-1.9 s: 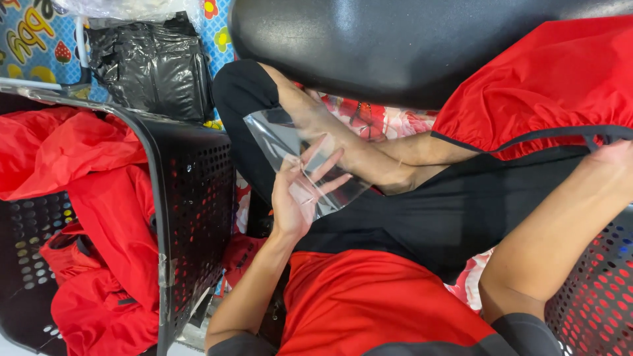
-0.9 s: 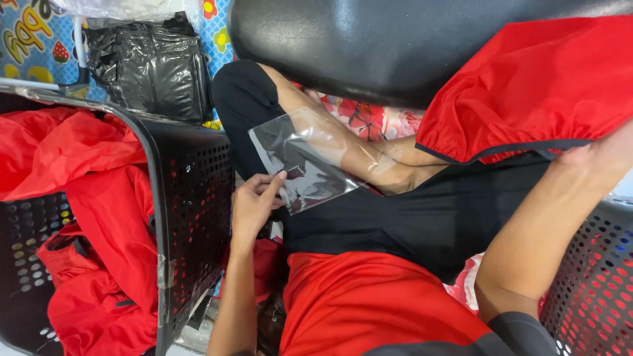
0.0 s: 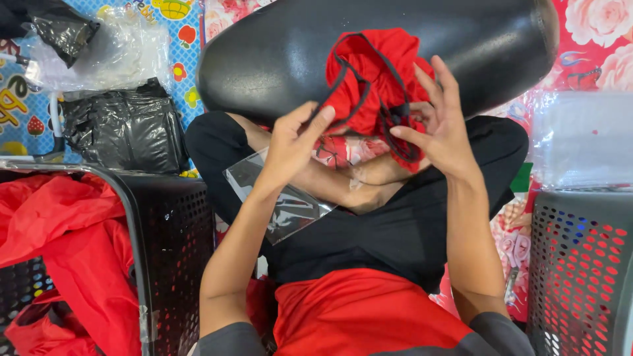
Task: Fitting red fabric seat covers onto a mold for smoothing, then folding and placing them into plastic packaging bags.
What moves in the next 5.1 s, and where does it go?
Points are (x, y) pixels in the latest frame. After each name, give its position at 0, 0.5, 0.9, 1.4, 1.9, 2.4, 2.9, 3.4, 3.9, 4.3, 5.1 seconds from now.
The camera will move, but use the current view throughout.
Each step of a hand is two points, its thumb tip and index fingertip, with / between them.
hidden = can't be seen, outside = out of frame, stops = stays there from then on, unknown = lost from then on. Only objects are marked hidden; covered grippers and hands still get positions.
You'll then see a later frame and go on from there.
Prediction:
red seat cover with dark trim: (374, 87) (358, 90) (369, 73) (372, 51) (382, 51) (375, 60) (365, 68) (363, 74) (364, 73) (362, 70) (359, 67)
left hand: (328, 118)/(333, 121) (231, 25)/(243, 40) (133, 25)/(151, 37) outside (243, 78)/(221, 41) (351, 28)/outside (355, 56)/(351, 41) (344, 54)/(341, 65) (343, 50)/(336, 68) (342, 60)/(343, 55) (336, 48)/(334, 58)
right hand: (400, 139)/(435, 63) (486, 115)/(491, 100) (603, 69)/(626, 59) outside/(629, 19) (508, 55)/(512, 44) (383, 36)/outside (362, 44)/(361, 41) (361, 57)/(360, 61) (364, 58)/(363, 62) (364, 52)/(361, 51) (373, 47)/(374, 59)

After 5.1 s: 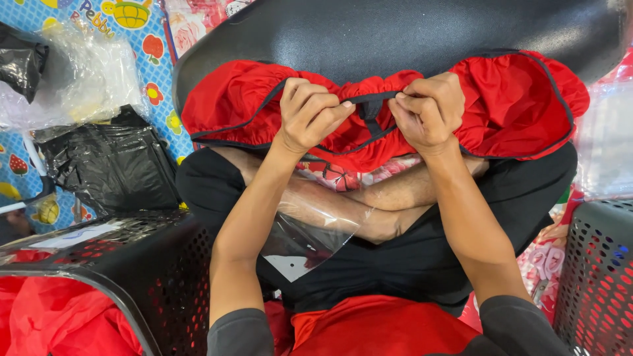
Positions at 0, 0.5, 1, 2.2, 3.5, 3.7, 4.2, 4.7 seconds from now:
red seat cover with dark trim: (381, 114) (380, 111) (382, 108) (377, 102) (379, 102) stops
left hand: (350, 96)/(348, 104) (348, 91)/(349, 96) (369, 108)/(369, 78) (368, 122)/(365, 70) (358, 111)/(355, 71) (358, 111)/(355, 71) (355, 114)/(369, 99) (371, 108)/(374, 95)
right hand: (399, 83)/(399, 97) (394, 79)/(395, 90) (398, 73)/(391, 67) (380, 114)/(378, 103) (389, 103)/(390, 100) (389, 103)/(390, 96) (386, 105)/(386, 95) (385, 98)/(389, 98)

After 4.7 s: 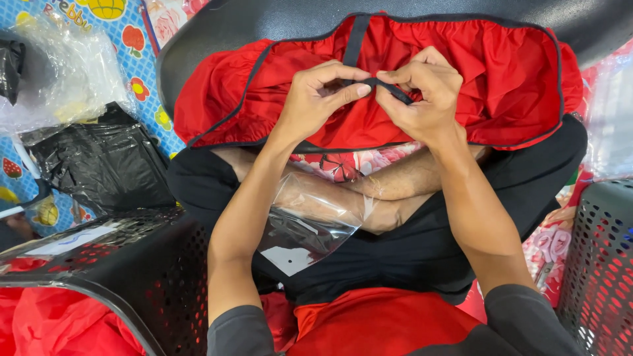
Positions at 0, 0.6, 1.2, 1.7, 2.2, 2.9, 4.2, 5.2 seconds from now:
red seat cover with dark trim: (379, 84) (380, 89) (379, 99) (393, 97) (385, 104) (372, 102) (369, 102) (376, 106)
green lighter: hidden hidden (530, 259) (530, 241) (599, 231) (419, 143) (412, 141) (510, 261)
left hand: (365, 93)/(369, 78) (365, 89)/(365, 86) (376, 87)/(377, 81) (377, 94)/(375, 85) (383, 113)/(386, 103) (385, 124)/(388, 122) (383, 122)/(384, 117) (383, 112)/(380, 108)
right hand: (381, 81)/(385, 81) (383, 98)/(385, 76) (592, 249)/(597, 244) (523, 238)/(536, 235) (586, 210)/(612, 216) (433, 120)/(408, 137) (415, 116)/(401, 131) (538, 234)/(554, 224)

